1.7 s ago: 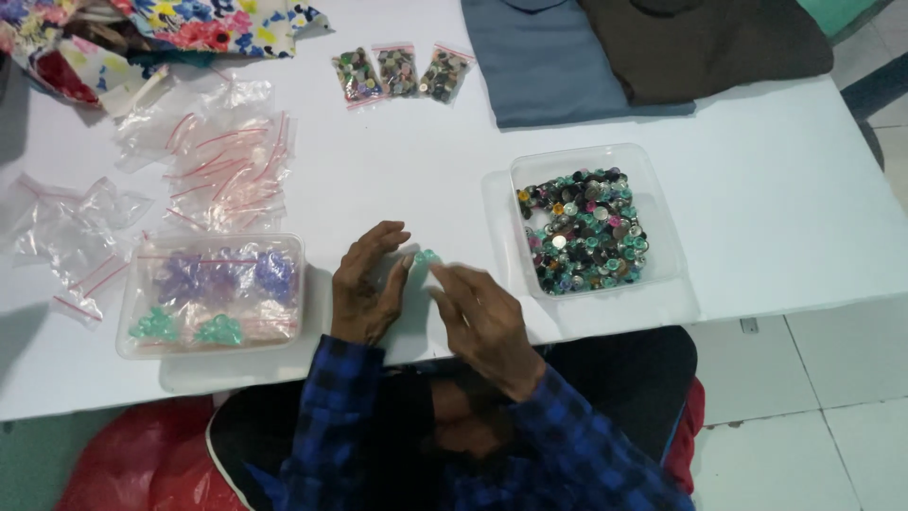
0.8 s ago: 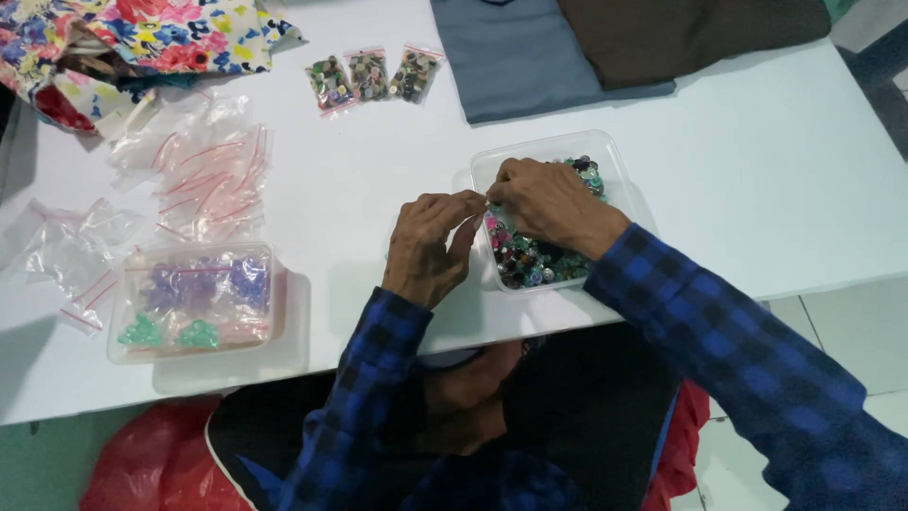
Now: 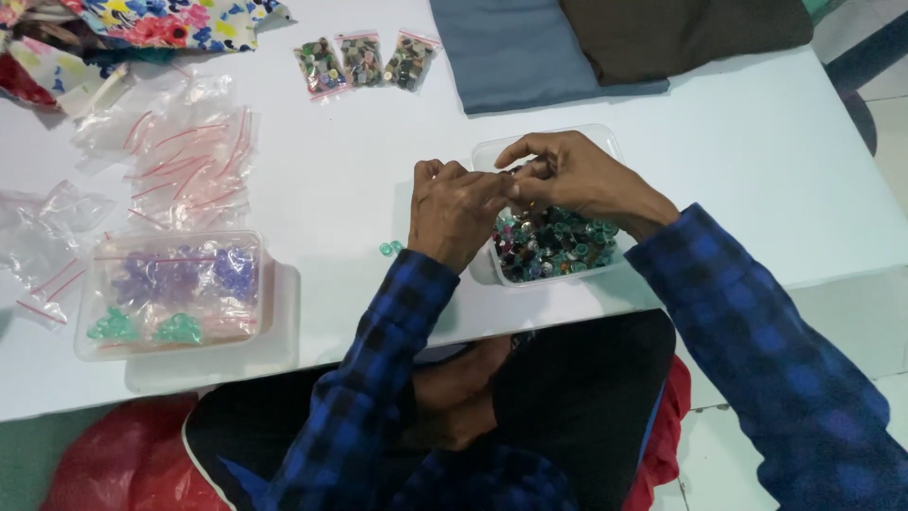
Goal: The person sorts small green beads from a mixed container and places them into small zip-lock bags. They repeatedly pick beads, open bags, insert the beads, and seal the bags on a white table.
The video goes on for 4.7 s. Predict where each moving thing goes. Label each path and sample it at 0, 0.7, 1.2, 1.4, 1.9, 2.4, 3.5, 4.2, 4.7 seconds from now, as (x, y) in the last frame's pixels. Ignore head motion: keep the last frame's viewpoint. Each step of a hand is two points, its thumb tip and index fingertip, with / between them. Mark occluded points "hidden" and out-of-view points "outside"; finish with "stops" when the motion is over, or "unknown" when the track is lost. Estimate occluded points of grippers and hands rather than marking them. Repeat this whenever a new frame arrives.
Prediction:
left hand: (507, 194)/(506, 192) (490, 185)/(493, 177) (484, 179)/(485, 165) (479, 174)/(481, 159) (457, 192)/(449, 180) (352, 274)/(343, 263) (379, 275)/(364, 244) (495, 242)/(498, 231) (493, 230)/(496, 229)
right hand: (514, 196)/(495, 174) (521, 219)/(511, 211) (518, 196)/(499, 191) (494, 203)/(491, 198) (493, 169)/(489, 161) (380, 285)/(372, 279) (394, 293)/(384, 257) (540, 204)/(519, 201) (524, 224)/(516, 229)

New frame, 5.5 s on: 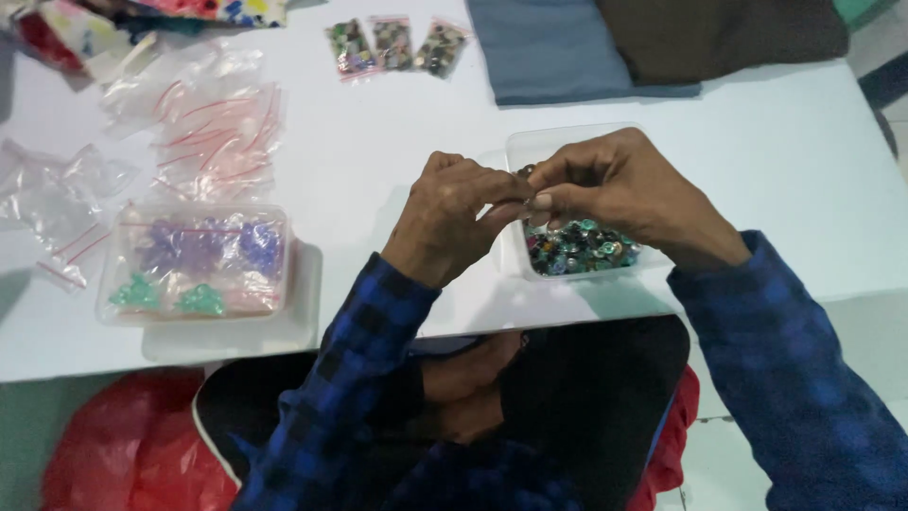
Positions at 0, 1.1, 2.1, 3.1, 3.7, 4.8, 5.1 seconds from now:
small clear zip-lock bag: hidden hidden hidden hidden (334, 182) (449, 246) (428, 263)
left hand: (528, 207)/(528, 199) (395, 263)/(389, 253) (365, 249)/(364, 227) (316, 247)/(327, 234) (345, 239)/(306, 207) (448, 273)/(439, 269) (394, 270)/(391, 261)
right hand: (534, 204)/(524, 194) (416, 263)/(416, 233) (416, 256)/(422, 234) (242, 141)/(237, 138) (362, 185)/(375, 174) (452, 274)/(446, 278) (440, 279)/(429, 272)

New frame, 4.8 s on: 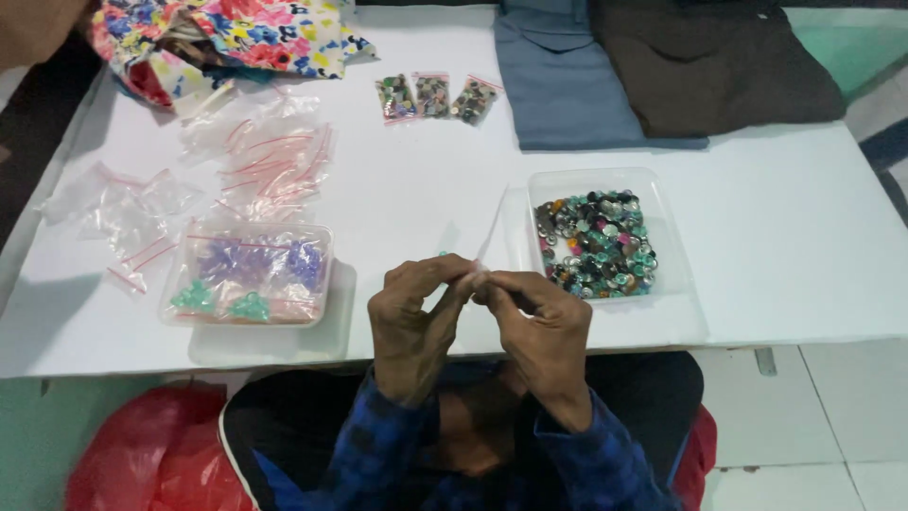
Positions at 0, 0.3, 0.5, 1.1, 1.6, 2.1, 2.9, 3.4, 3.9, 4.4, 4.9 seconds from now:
small clear zip-lock bag: (485, 253) (466, 266) (465, 259) (422, 311) (383, 289) (386, 286) (384, 268) (380, 268) (388, 267) (390, 268) (380, 268)
bunch of small green beads: (444, 255) (444, 255) (444, 255) (444, 255) (444, 255) (442, 270) (435, 269) stops
left hand: (483, 274)/(477, 270) (437, 272)/(435, 263) (430, 277)/(430, 277) (407, 337)/(405, 336) (364, 281)/(358, 293) (376, 280)/(366, 264) (372, 265)/(372, 244) (374, 263)/(371, 242) (382, 262)/(382, 240) (393, 265)/(393, 242) (378, 265)/(372, 241)
right hand: (485, 279)/(481, 280) (477, 279)/(467, 272) (471, 300)/(452, 279) (467, 334)/(436, 321) (417, 308)/(394, 251) (451, 279)/(441, 262) (453, 266)/(442, 261) (448, 271)/(431, 267) (461, 268)/(448, 266) (404, 254)/(392, 242) (442, 260)/(426, 253)

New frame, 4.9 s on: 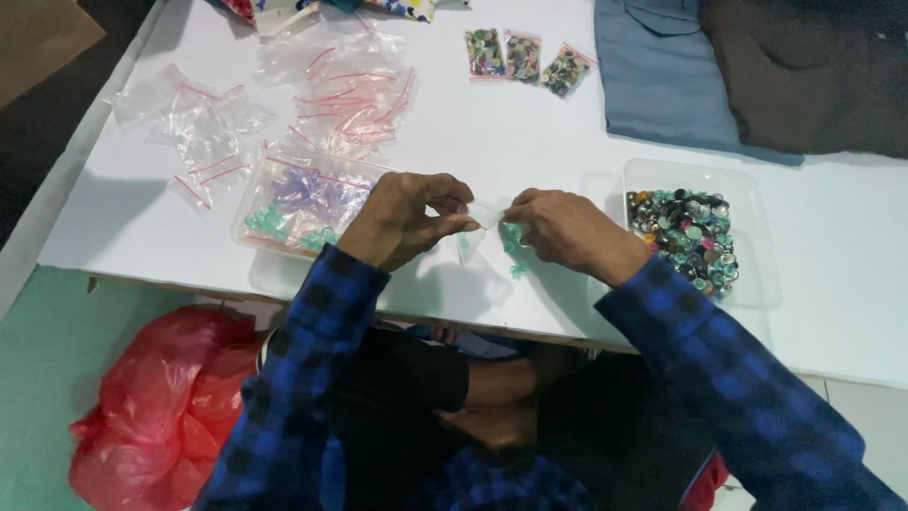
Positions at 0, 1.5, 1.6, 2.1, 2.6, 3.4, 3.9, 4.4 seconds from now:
small clear zip-lock bag: (474, 231) (469, 231) (468, 232) (473, 230) (455, 212) (441, 220) (420, 223) (437, 230)
bunch of small green beads: (512, 241) (515, 237) (522, 215) (466, 244) (448, 228) (435, 237) (413, 241) (433, 244)
left hand: (473, 227)/(471, 202) (471, 222)/(466, 199) (469, 221)/(466, 198) (476, 221)/(473, 195) (453, 202)/(447, 182) (444, 212)/(434, 190) (418, 219)/(409, 194) (444, 219)/(432, 196)
right hand: (526, 234)/(509, 224) (520, 233)/(511, 229) (524, 220)/(518, 209) (512, 203)/(503, 185) (514, 268)/(508, 264) (489, 185)/(482, 174) (461, 197)/(453, 188) (444, 201)/(436, 182)

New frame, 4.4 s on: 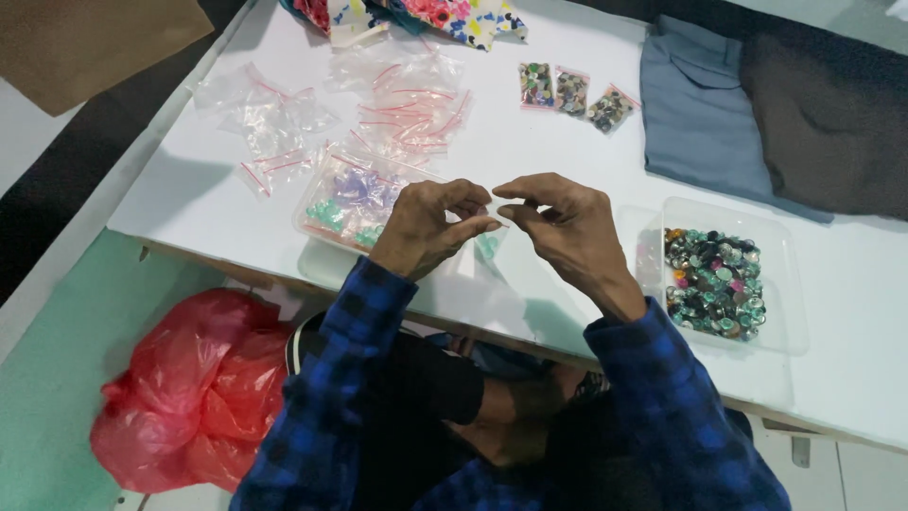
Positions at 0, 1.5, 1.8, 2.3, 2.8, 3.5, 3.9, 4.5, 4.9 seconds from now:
small clear zip-lock bag: (491, 234) (523, 260) (521, 259) (542, 244) (428, 228) (412, 228) (408, 225) (419, 225) (427, 228)
bunch of small green beads: (487, 247) (518, 276) (516, 273) (528, 258) (425, 250) (412, 247) (408, 245) (420, 245) (423, 244)
left hand: (498, 226)/(489, 204) (546, 219)/(538, 213) (542, 219)/(534, 213) (548, 244)/(526, 210) (440, 262)/(411, 238) (411, 258)/(386, 221) (410, 255)/(387, 222) (424, 268)/(404, 241) (429, 269)/(408, 239)
right hand: (504, 208)/(499, 189) (560, 225)/(556, 221) (544, 236)/(544, 222) (567, 222)/(568, 222) (443, 193)/(443, 193) (408, 229)/(394, 192) (404, 230)/(397, 188) (419, 232)/(398, 194) (432, 224)/(423, 193)

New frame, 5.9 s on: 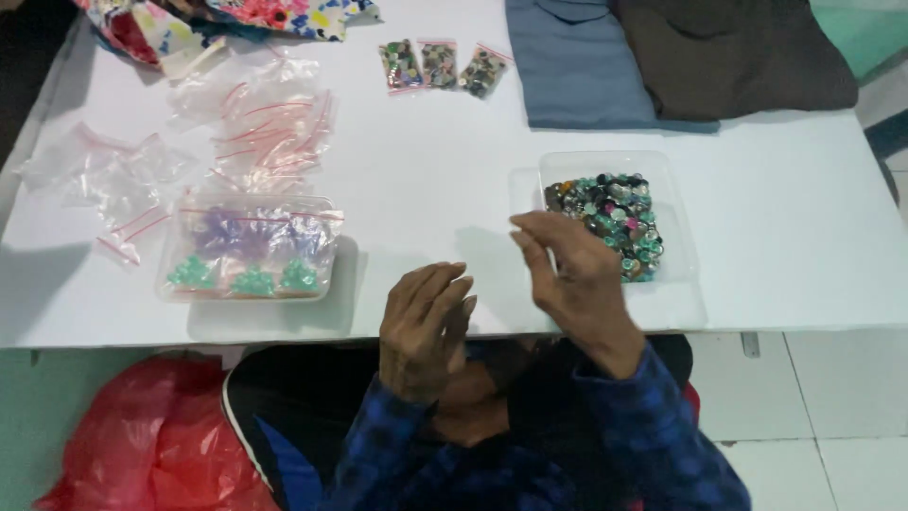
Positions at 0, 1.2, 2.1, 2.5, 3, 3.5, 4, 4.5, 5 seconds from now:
left hand: (476, 295)/(475, 277) (581, 217)/(581, 212) (573, 209)/(575, 197) (576, 209)/(576, 196) (566, 208)/(567, 201) (560, 204)/(563, 196) (569, 210)/(571, 198) (570, 205)/(575, 194) (559, 204)/(567, 198)
right hand: (511, 235)/(509, 222) (599, 216)/(588, 212) (615, 205)/(590, 200) (593, 224)/(583, 222) (604, 209)/(589, 200) (578, 237)/(575, 226) (596, 196)/(586, 195) (613, 172)/(601, 177) (596, 213)/(584, 207)

